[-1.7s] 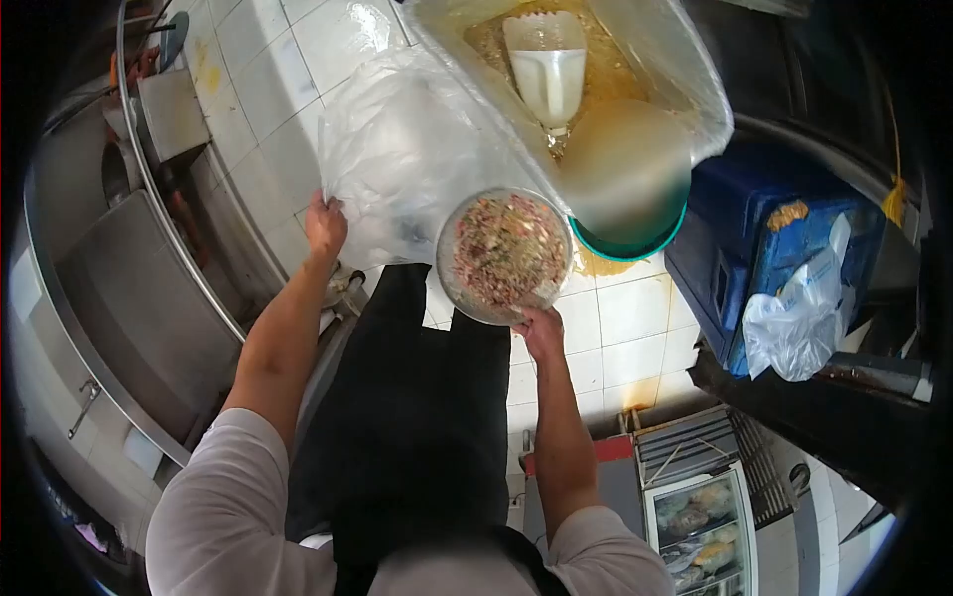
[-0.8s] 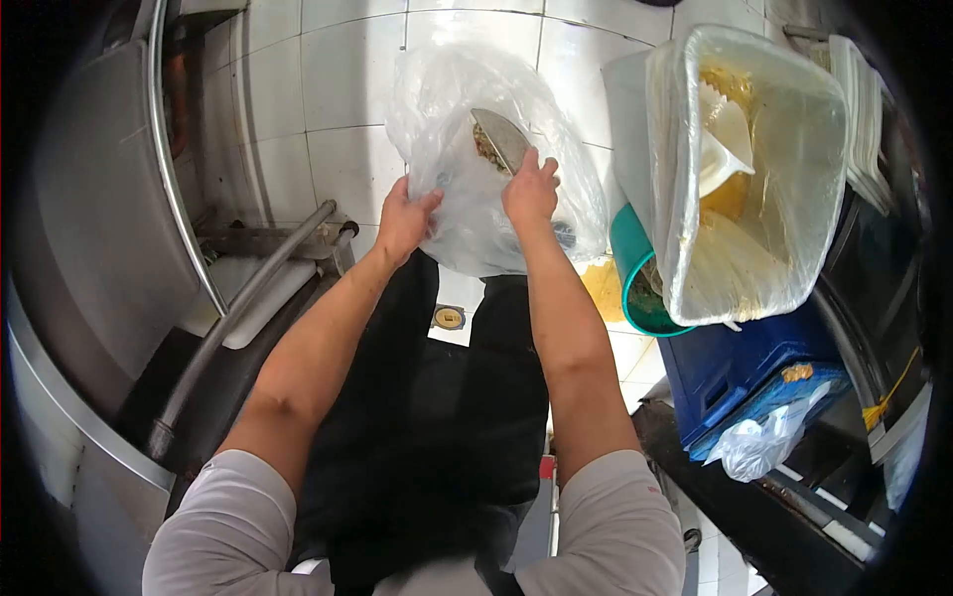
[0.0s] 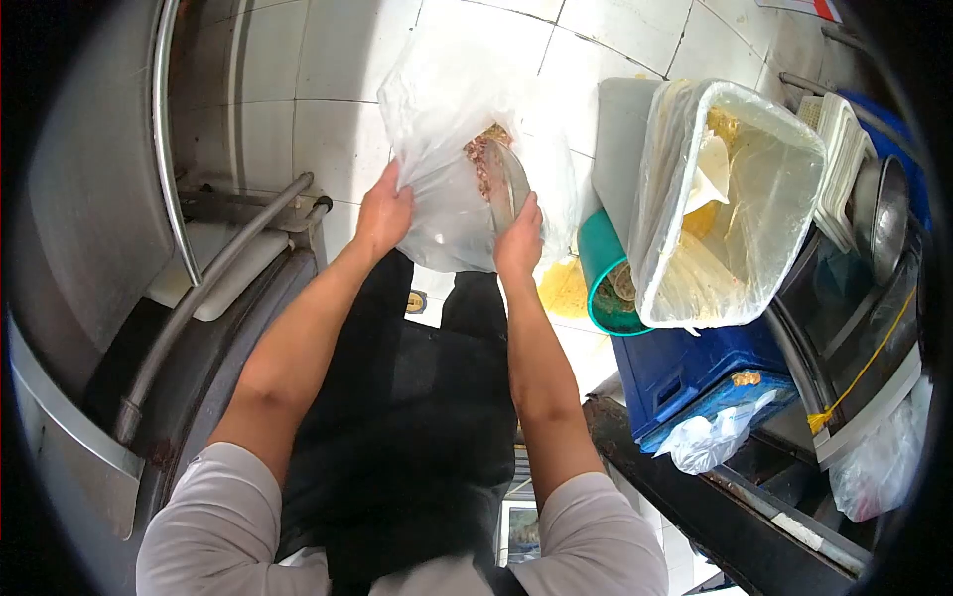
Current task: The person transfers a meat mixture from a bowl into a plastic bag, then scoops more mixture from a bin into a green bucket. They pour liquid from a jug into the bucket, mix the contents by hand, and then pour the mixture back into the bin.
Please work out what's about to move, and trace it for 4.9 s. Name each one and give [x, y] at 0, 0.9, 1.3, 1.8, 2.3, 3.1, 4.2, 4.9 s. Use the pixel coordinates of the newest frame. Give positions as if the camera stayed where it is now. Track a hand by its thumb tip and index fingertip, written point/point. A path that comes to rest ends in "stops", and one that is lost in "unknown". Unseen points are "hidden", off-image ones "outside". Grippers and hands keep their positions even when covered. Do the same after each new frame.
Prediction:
round metal mesh strainer: [505, 185] [515, 208] [545, 191] [528, 218] [531, 221] [626, 302] [692, 332] [692, 332]
large translucent plastic bag: [465, 156] [499, 177] [574, 172] [537, 157] [542, 175] stops
white cut plastic jug scoop: [710, 171] [710, 171] [710, 171] [710, 171] [710, 171] [710, 171] [712, 156] [693, 194]
plastic-lined rectangular bin: [722, 203] [722, 203] [722, 203] [722, 203] [722, 203] [722, 203] [703, 202] [716, 196]
left hand: [404, 189]/[395, 156] [533, 95]/[551, 86] [607, 104]/[634, 65] [532, 93]/[527, 90] [500, 117]/[490, 60] [528, 238]/[551, 185] [757, 121]/[762, 97] [760, 112]/[768, 97]
right hand: [515, 228]/[535, 195] [527, 253]/[547, 221] [556, 223]/[584, 202] [544, 242]/[542, 242] [546, 260]/[541, 249] [607, 343]/[611, 336] [713, 157]/[692, 171] [681, 162]/[675, 176]

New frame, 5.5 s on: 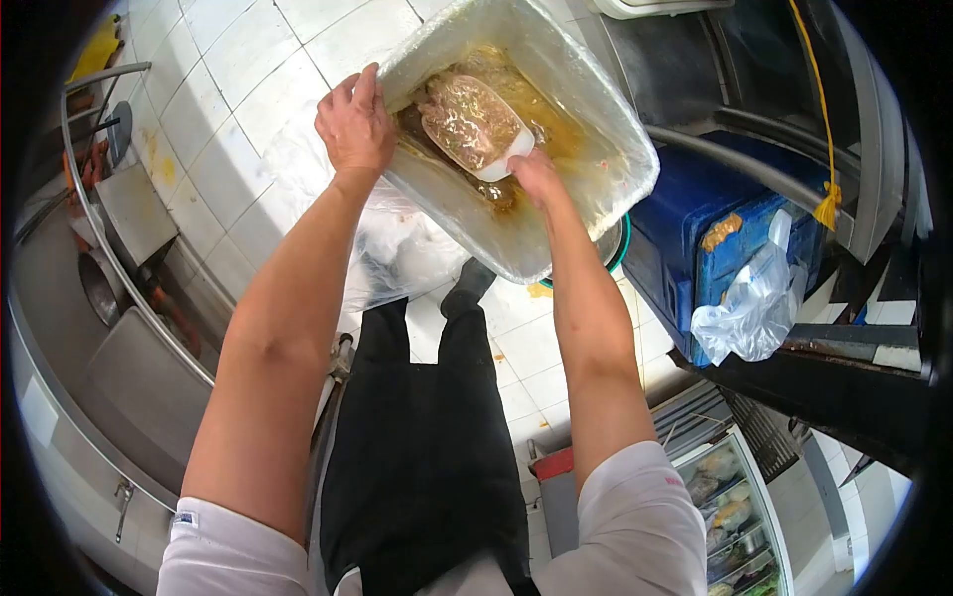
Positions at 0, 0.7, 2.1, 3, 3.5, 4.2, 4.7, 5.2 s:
white cut plastic jug scoop: [476, 127] [627, 228] [595, 290] [598, 288] [598, 291] [607, 294] [587, 275] [627, 243]
plastic-lined rectangular bin: [509, 137] [489, 137] [500, 140] [502, 142] [502, 141] [504, 142] [502, 137] [499, 133]
right hand: [509, 165]/[510, 165] [667, 328]/[661, 292] [616, 333]/[612, 334] [619, 324]/[613, 328] [615, 317]/[616, 324] [614, 289]/[625, 303] [598, 289]/[595, 307] [654, 331]/[637, 312]

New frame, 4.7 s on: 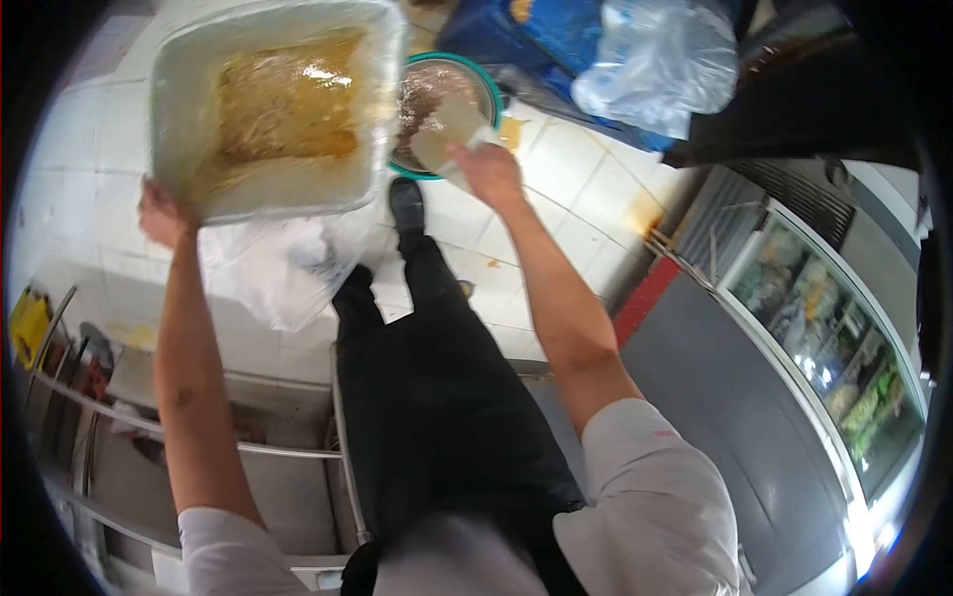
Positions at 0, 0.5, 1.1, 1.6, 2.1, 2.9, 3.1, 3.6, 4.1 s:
white cut plastic jug scoop: [454, 142] [317, 106] [272, 109] [248, 101] [258, 85] [254, 91] [237, 90] [238, 90] [245, 88]
left hand: [160, 181]/[152, 176] [157, 183]/[147, 176] [154, 183]/[147, 173] [225, 123]/[213, 123] [246, 105]/[257, 114] [160, 119]/[151, 141] [155, 102]/[143, 127] [177, 109]/[162, 125] [230, 118]/[240, 102]
right hand: [450, 149]/[478, 165] [358, 166]/[361, 159] [219, 120]/[251, 119] [244, 92]/[248, 116] [262, 89]/[255, 111] [256, 93]/[257, 114] [237, 94]/[243, 111] [240, 93]/[234, 114] [247, 112]/[240, 123]

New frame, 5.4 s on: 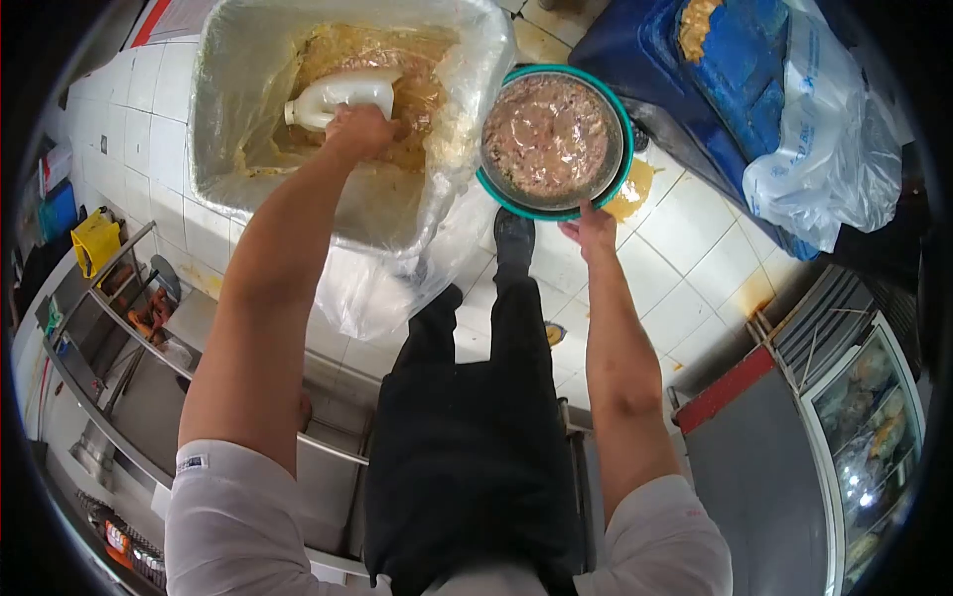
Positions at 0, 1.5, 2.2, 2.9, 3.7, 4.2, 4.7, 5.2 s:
white cut plastic jug scoop: [343, 101] [347, 124] [394, 122] [407, 127] [436, 135] [450, 139] [460, 138] [465, 143]
left hand: [396, 121]/[371, 118] [258, 148]/[260, 146] [282, 129]/[280, 128] [293, 125]/[284, 129] [341, 113]/[309, 124] [370, 110]/[322, 127] [397, 101]/[347, 96] [421, 107]/[349, 122]
right hand: [583, 197]/[576, 204] [579, 200]/[573, 213] [573, 211]/[565, 219] [571, 209]/[561, 219] [569, 210]/[556, 219] [566, 206]/[556, 219] [567, 183]/[555, 202] [575, 196]/[557, 213]

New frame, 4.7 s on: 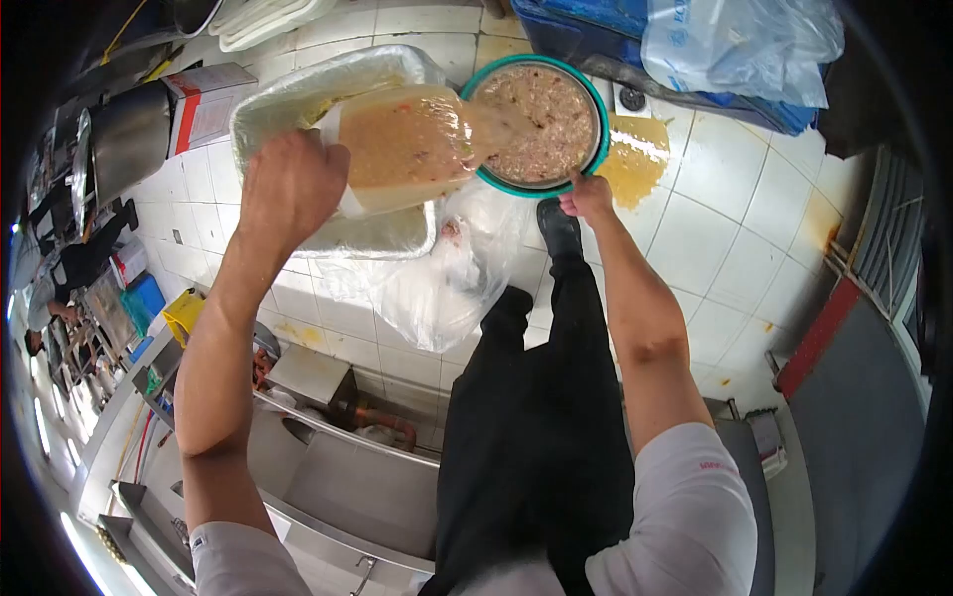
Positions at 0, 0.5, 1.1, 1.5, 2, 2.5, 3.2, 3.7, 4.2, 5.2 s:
round metal mesh strainer: [535, 124] [534, 123] [542, 125] [562, 129] [540, 122] stops
white cut plastic jug scoop: [399, 148] [403, 149] [391, 140] [387, 118] [418, 141] [344, 152] [379, 156] stops
left hand: [329, 141]/[310, 149] [343, 139]/[315, 163] [444, 134]/[415, 128] [516, 119]/[504, 105] [378, 138]/[357, 152] [312, 178]/[313, 196] [344, 208]/[334, 201] stops
right hand: [570, 159]/[567, 180] [577, 167]/[567, 188] [568, 175]/[564, 191] [568, 178]/[567, 191] [570, 177]/[567, 192] [589, 167]/[586, 181] [581, 168]/[577, 183] [570, 168]/[563, 185] [577, 170]/[568, 183] [568, 176]/[562, 187]

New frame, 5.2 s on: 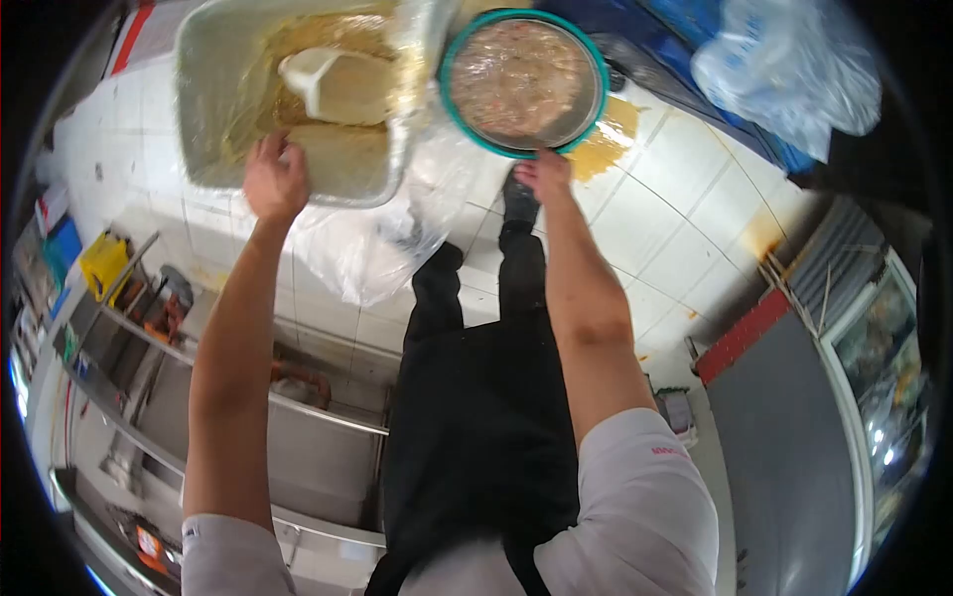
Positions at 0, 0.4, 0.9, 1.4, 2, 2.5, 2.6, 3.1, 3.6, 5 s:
right hand: [539, 141]/[529, 151] [536, 135]/[525, 147] [535, 137]/[525, 154] [590, 103]/[603, 118] [580, 95]/[595, 108] [577, 129]/[575, 149] [575, 126]/[564, 144] [563, 123]/[563, 145] [564, 128]/[563, 144] [554, 132]/[548, 146]

